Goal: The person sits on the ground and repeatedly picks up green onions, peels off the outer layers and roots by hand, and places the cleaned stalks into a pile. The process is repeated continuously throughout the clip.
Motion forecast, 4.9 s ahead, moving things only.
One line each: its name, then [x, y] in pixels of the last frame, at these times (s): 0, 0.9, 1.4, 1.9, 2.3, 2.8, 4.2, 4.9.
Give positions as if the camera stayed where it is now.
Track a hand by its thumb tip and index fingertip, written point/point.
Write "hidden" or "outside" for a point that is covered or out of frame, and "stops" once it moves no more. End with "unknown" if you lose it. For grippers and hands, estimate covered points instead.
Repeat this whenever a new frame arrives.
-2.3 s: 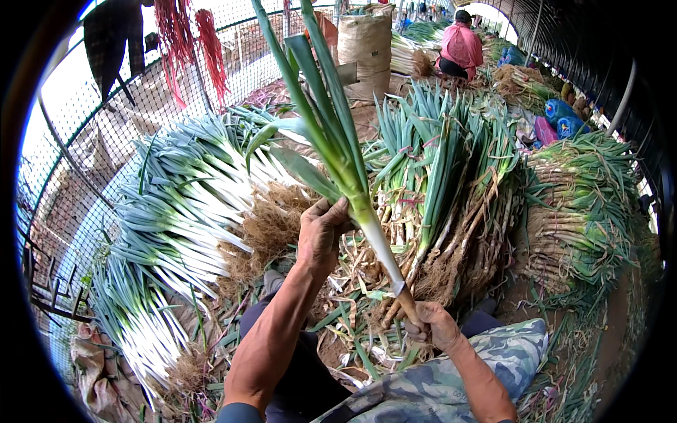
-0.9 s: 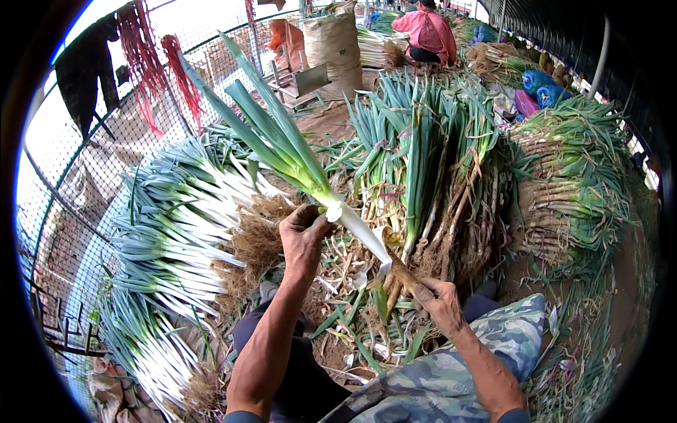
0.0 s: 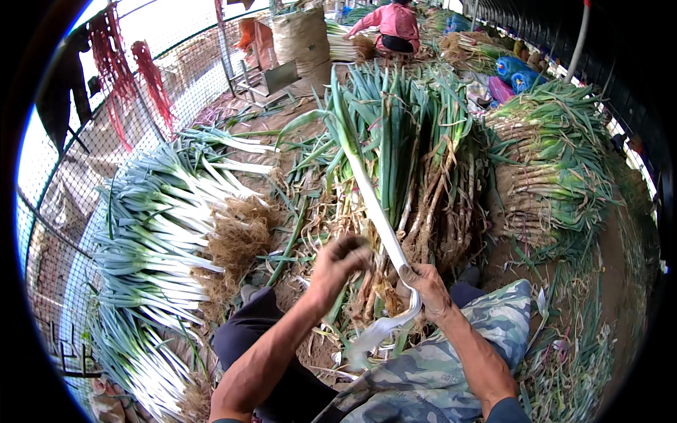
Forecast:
green onion: [365, 190] [320, 177] [320, 177] [318, 174] [331, 170] [307, 180] [301, 190] [297, 201]
left hand: [377, 252]/[372, 243] [347, 232]/[352, 228] [346, 230]/[351, 231] [345, 237]/[349, 237] [346, 251]/[350, 234] [347, 236]/[350, 238] [316, 204]/[317, 206] [294, 192]/[307, 191]
right hand: [401, 267]/[393, 277] [389, 273]/[382, 283] [390, 272]/[383, 280] [405, 270]/[382, 268] [398, 264]/[392, 249] [390, 269]/[395, 250] [342, 282]/[344, 279] [357, 307]/[342, 299]

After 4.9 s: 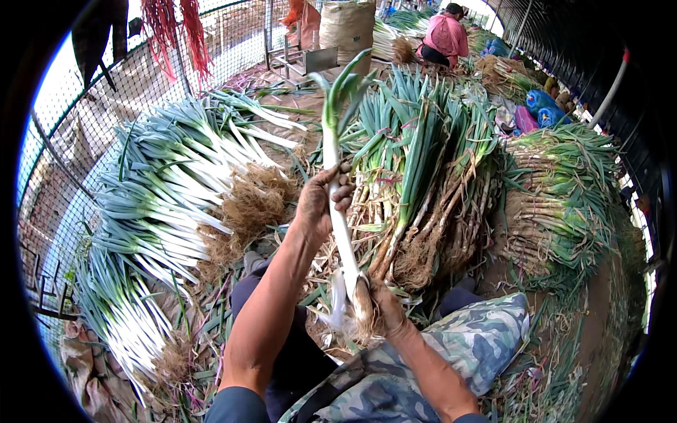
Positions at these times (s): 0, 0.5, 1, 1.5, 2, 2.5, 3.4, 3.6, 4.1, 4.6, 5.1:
green onion: [333, 174] [295, 173] [327, 169] [306, 172] [169, 154] hidden hidden hidden hidden hidden hidden
green onion: [403, 220] [403, 220] [403, 220] [403, 220] [403, 220] [403, 220] [399, 232] [394, 222] [372, 189] [341, 192] [312, 183]
left hand: [333, 165]/[344, 167] [305, 166]/[307, 170] [346, 177]/[335, 180] [330, 173]/[318, 176] [184, 145]/[182, 151] [329, 165]/[312, 150] [339, 188]/[338, 181] [340, 191]/[339, 183] [358, 177]/[360, 175] [323, 163]/[335, 169] [319, 167]/[322, 183]
right hand: [368, 286]/[353, 278] [393, 369]/[386, 372] [358, 276]/[361, 263] [374, 358]/[372, 349] [383, 341]/[382, 331] [345, 303]/[346, 296] [363, 296]/[370, 291] [353, 283]/[356, 279] [337, 316]/[343, 305] [372, 290]/[378, 280] [381, 274]/[386, 265]

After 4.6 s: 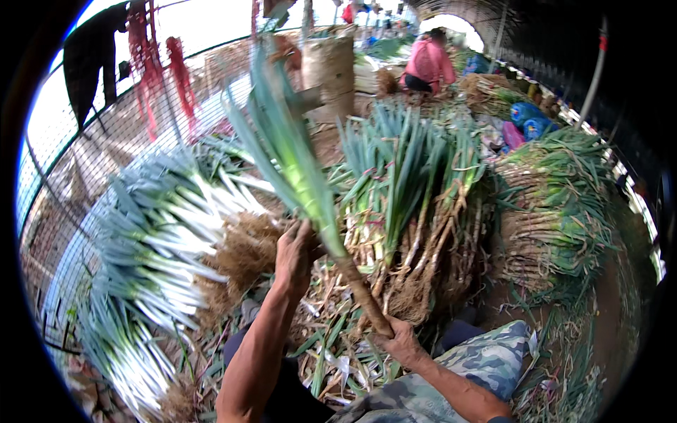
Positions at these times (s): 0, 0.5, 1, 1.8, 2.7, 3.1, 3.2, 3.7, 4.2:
green onion: [331, 241] [306, 234] [365, 219] [306, 228] [333, 227] [366, 215] [362, 210] [301, 227] [303, 229]
left hand: [307, 218]/[321, 221] [305, 222]/[310, 236] [396, 337]/[397, 327] [291, 224]/[299, 221] [377, 289]/[375, 292] [378, 320]/[375, 313] [358, 281]/[357, 276] [286, 216]/[309, 220] [307, 234]/[323, 218]
right hand: [367, 335]/[374, 324] [374, 319]/[380, 310] [400, 301]/[397, 289] [409, 335]/[383, 319] [381, 314]/[385, 298] [408, 303]/[407, 284] [408, 304]/[406, 287] [411, 313]/[411, 292] [393, 317]/[400, 301]

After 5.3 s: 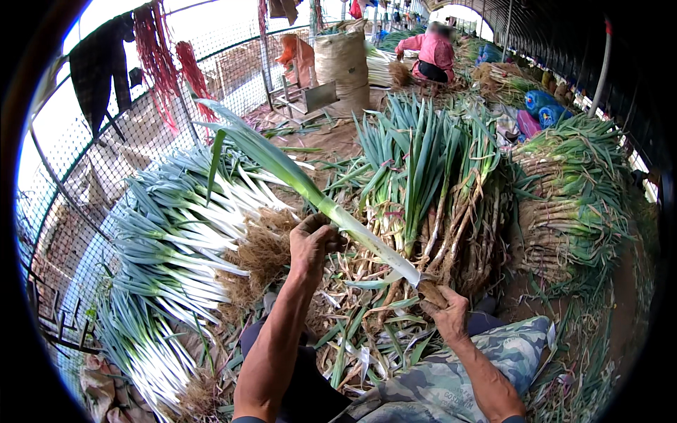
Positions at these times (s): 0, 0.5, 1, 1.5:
green onion: [332, 210] [367, 192] [357, 183] [367, 185]
left hand: [335, 227]/[336, 221] [411, 379]/[411, 379] [408, 283]/[407, 266] [390, 300]/[393, 277]
right hand: [421, 303]/[427, 289] [427, 295]/[428, 282] [427, 292]/[415, 289] [445, 277]/[431, 266]

